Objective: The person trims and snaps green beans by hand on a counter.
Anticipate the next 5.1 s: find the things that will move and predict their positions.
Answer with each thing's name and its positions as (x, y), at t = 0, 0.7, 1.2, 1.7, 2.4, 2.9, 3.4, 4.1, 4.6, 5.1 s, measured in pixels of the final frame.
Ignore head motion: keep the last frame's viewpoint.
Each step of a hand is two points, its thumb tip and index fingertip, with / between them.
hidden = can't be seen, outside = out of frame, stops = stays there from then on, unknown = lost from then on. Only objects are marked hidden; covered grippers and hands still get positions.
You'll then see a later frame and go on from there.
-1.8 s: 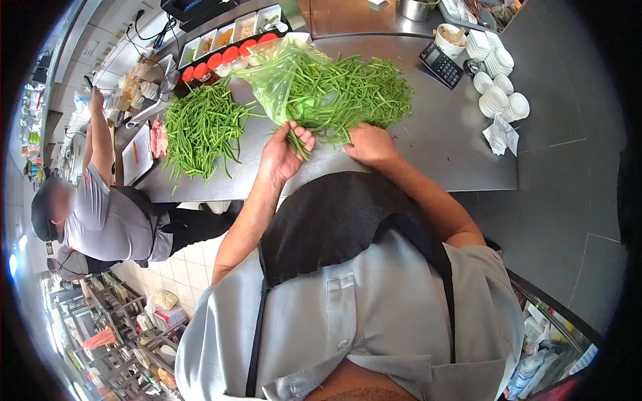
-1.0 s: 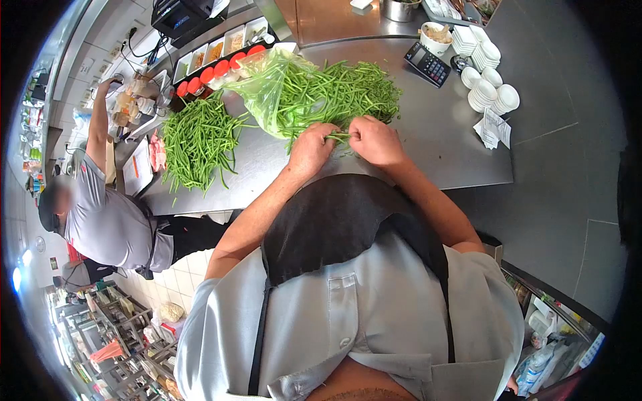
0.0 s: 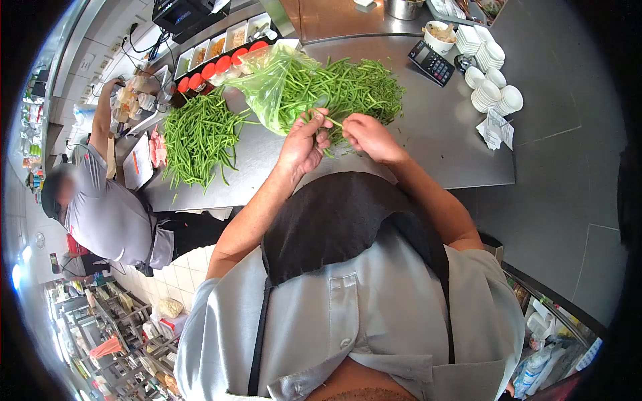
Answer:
handful of green beans: (320, 131) (317, 137) (306, 138) (303, 143) hidden hidden hidden hidden hidden hidden
green bean: hidden hidden hidden hidden hidden (312, 132) (324, 138) (319, 131) hidden hidden
left hand: (318, 115)/(323, 111) (321, 141)/(321, 130) (300, 118)/(308, 119) (302, 123)/(310, 123) (210, 119)/(199, 113) (314, 136)/(312, 130) (323, 141)/(322, 144) (298, 123)/(312, 123) (210, 139)/(212, 140) (325, 145)/(324, 132)
right hand: (344, 125)/(342, 132) (331, 130)/(332, 130) (333, 126)/(332, 127) (331, 133)/(328, 133) (327, 129)/(330, 126) (317, 128)/(319, 126) (327, 126)/(327, 134) (333, 129)/(330, 132) (382, 108)/(383, 105) (360, 123)/(360, 120)

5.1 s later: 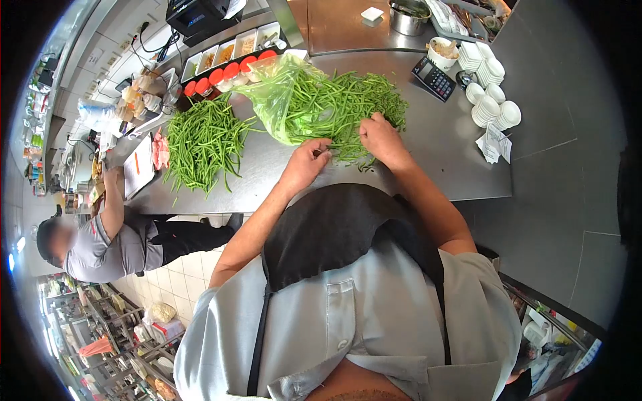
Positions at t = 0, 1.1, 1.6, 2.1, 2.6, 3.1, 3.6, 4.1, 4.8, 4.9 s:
handful of green beans: hidden (337, 144) (330, 150) (337, 147) (322, 157) (343, 147) (340, 143) (315, 136) (326, 146) (326, 152)
left hand: (330, 155)/(330, 143) (334, 148)/(331, 147) (330, 142)/(337, 144) (330, 140)/(337, 140) (323, 143)/(328, 144) (344, 148)/(340, 150) (340, 151)/(334, 153) (311, 121)/(321, 123) (316, 133)/(325, 135) (317, 138)/(325, 142)
right hand: (364, 135)/(365, 132) (355, 139)/(355, 137) (351, 139)/(347, 137) (350, 149)/(350, 151) (368, 140)/(368, 138) (357, 141)/(361, 142) (350, 139)/(348, 138) (355, 135)/(350, 132) (347, 161)/(349, 156) (344, 165)/(347, 162)

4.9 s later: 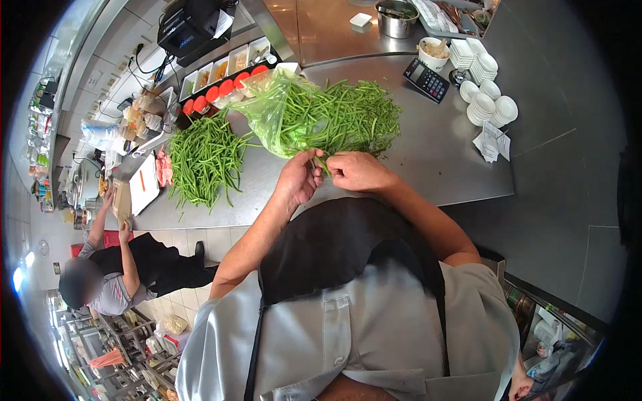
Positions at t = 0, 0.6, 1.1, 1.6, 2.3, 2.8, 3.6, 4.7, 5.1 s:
handful of green beans: (319, 163) (302, 156) (320, 150) (329, 157) (320, 150) (312, 158) hidden hidden hidden
left hand: (310, 151)/(318, 154) (308, 144)/(309, 147) (326, 153)/(322, 148) (324, 163)/(323, 157) (317, 150)/(323, 143) (314, 155)/(321, 156) (190, 146)/(173, 139) (311, 189)/(298, 191) (327, 181)/(315, 182)
right hand: (338, 176)/(340, 172) (336, 127)/(331, 125) (331, 141)/(333, 139) (343, 157)/(343, 154) (333, 157)/(335, 156) (331, 178)/(333, 177) (354, 167)/(353, 164) (401, 148)/(412, 132) (391, 148)/(393, 129)

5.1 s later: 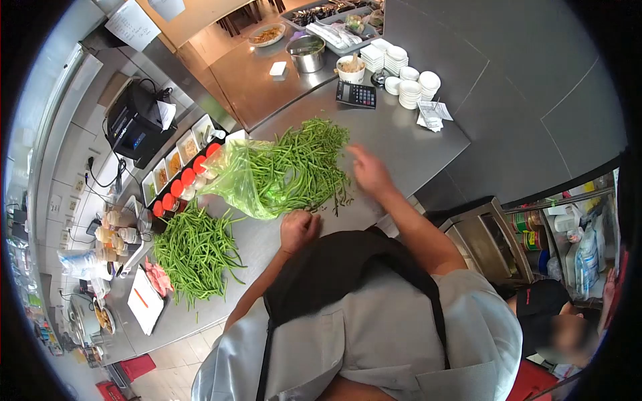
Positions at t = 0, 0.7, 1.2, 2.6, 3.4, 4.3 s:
left hand: (320, 219)/(310, 224) (322, 219)/(313, 227) (311, 221)/(305, 231) (265, 216)/(262, 227) (265, 217)/(261, 228) (280, 234)/(278, 247)
right hand: (358, 164)/(352, 147) (338, 136)/(336, 123) (313, 134)/(309, 127) (373, 147)/(374, 135) (379, 168)/(381, 153) (389, 169)/(389, 155)

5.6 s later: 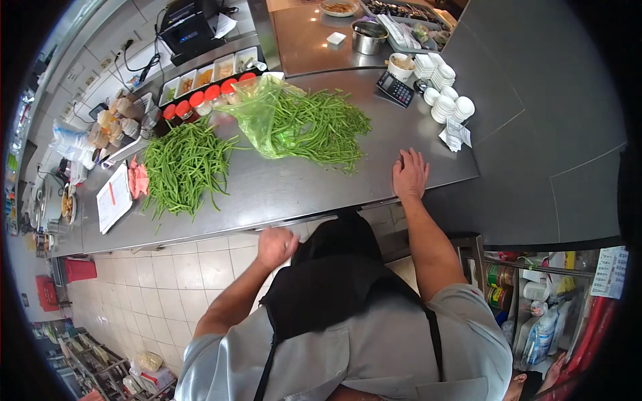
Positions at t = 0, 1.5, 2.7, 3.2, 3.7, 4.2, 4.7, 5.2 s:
translucent green plastic bag: (259, 115) (259, 115) (259, 115) (259, 115) (259, 115) (259, 115) (256, 99) (265, 105)
left hand: (298, 237)/(287, 243) (289, 277)/(284, 280) unknown
right hand: (400, 163)/(405, 151) (399, 164)/(403, 151) (399, 163)/(403, 151) (399, 163)/(404, 151) (400, 163)/(404, 151) (399, 163)/(404, 151) (400, 163)/(406, 151) (378, 131)/(381, 118)

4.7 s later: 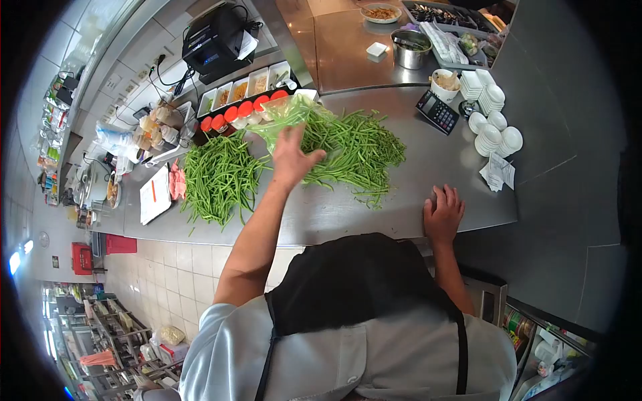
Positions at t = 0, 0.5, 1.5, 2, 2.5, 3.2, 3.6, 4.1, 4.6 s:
translucent green plastic bag: (286, 120) (293, 128) (301, 137) (297, 134) (294, 137) (297, 144) stops
green bean: hidden hidden hidden hidden hidden hidden hidden (379, 178) (361, 170)
left hand: (316, 153)/(300, 124) (290, 135)/(294, 130) (271, 123)/(269, 121) (316, 156)/(301, 141) (313, 159)/(295, 145) (352, 212)/(354, 182) (356, 190)/(361, 175) (369, 180)/(373, 175) (357, 176)/(356, 176)
right hand: (430, 203)/(438, 189) (408, 166)/(413, 151) (336, 132)/(338, 121) (353, 136)/(348, 131) (353, 127)/(348, 123) (382, 192)/(383, 171) (389, 181)/(391, 175) (390, 184)/(392, 178) (369, 172)/(366, 176)

